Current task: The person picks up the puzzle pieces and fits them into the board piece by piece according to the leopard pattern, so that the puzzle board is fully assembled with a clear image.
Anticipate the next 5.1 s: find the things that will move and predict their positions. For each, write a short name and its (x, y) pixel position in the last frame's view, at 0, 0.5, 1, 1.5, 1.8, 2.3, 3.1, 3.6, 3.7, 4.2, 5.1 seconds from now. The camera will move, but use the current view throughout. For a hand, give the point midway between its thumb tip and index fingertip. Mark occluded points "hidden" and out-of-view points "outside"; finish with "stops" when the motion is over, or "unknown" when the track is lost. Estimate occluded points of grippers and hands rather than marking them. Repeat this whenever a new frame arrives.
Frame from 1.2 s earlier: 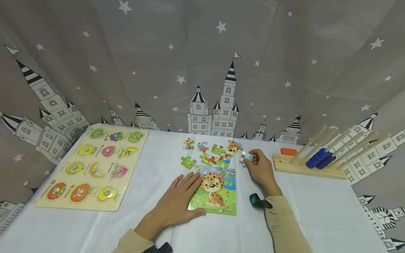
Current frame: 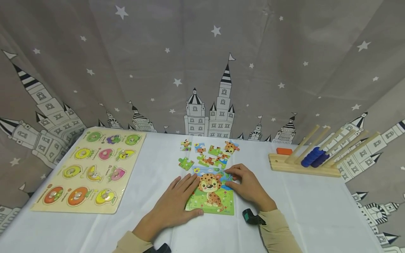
leopard forehead puzzle piece: (232, 147) (232, 147) (232, 147) (232, 147) (232, 146) (232, 144) (225, 161) (214, 178) stops
right hand: (217, 177) (217, 178) (219, 175) (230, 151) (226, 145) (229, 144) (222, 156) (208, 173) (208, 173) (212, 177) (211, 177)

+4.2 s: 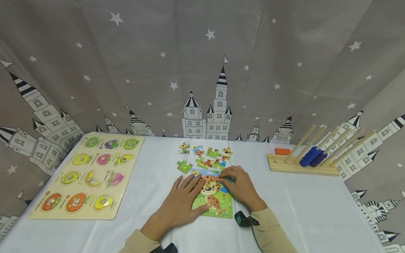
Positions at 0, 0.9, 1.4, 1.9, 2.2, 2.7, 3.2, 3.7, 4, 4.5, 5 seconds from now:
leopard face puzzle piece: (227, 151) (227, 151) (227, 151) (227, 151) (231, 151) (224, 174) (209, 188) stops
right hand: (210, 179) (210, 179) (222, 156) (219, 151) (226, 148) (221, 166) (204, 183) stops

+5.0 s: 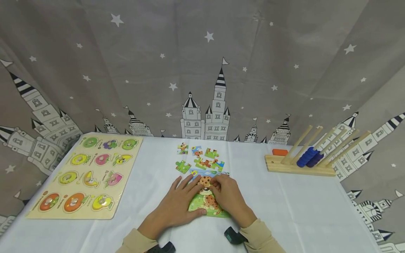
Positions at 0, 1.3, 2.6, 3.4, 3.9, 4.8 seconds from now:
green and blue edge puzzle piece: (218, 166) (218, 164) (220, 191) stops
right hand: (202, 186) (215, 162) (215, 187) (215, 187) (217, 171) (207, 154)

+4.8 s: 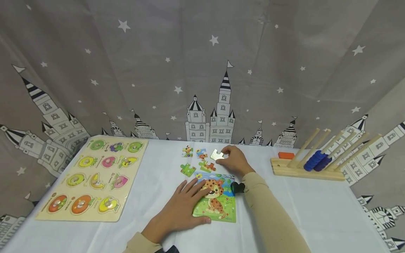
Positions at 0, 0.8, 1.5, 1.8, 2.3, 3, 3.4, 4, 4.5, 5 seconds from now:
green corner puzzle piece with leopard tail: (217, 155) (225, 195) (227, 207) (227, 210) (227, 212) stops
leopard body puzzle piece: (207, 166) (207, 166) (207, 166) (207, 166) (207, 166) (207, 166) (206, 166) (209, 177) (214, 205) (214, 207)
right hand: (212, 157) (215, 196) (215, 204) (216, 206) (218, 206) (210, 180) (202, 166) (206, 175) (207, 204) (206, 206)

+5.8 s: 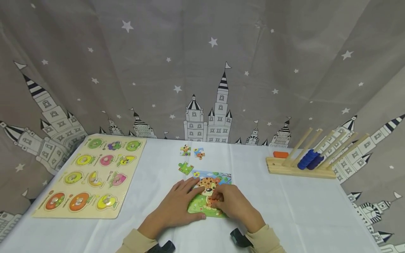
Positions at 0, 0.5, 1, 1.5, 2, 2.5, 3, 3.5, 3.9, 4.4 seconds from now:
blue puzzle piece with leopard ear: (199, 153) (199, 153) (199, 151) (204, 152) (200, 177) stops
right hand: (205, 202) (203, 163) (192, 151) (198, 151) (195, 173) (193, 176) (194, 176) (191, 172) (183, 168) (180, 168)

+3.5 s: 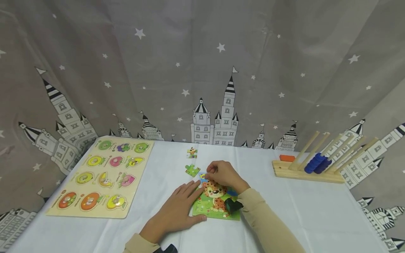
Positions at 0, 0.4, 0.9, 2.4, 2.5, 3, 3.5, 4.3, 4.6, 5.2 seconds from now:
green grass corner puzzle piece: (192, 170) (193, 170) (191, 170) (206, 181) (206, 193) (203, 204) stops
right hand: (198, 174) (189, 170) (187, 170) (199, 177) (199, 186) (196, 199) (196, 200) (196, 161) (187, 152) (186, 153)

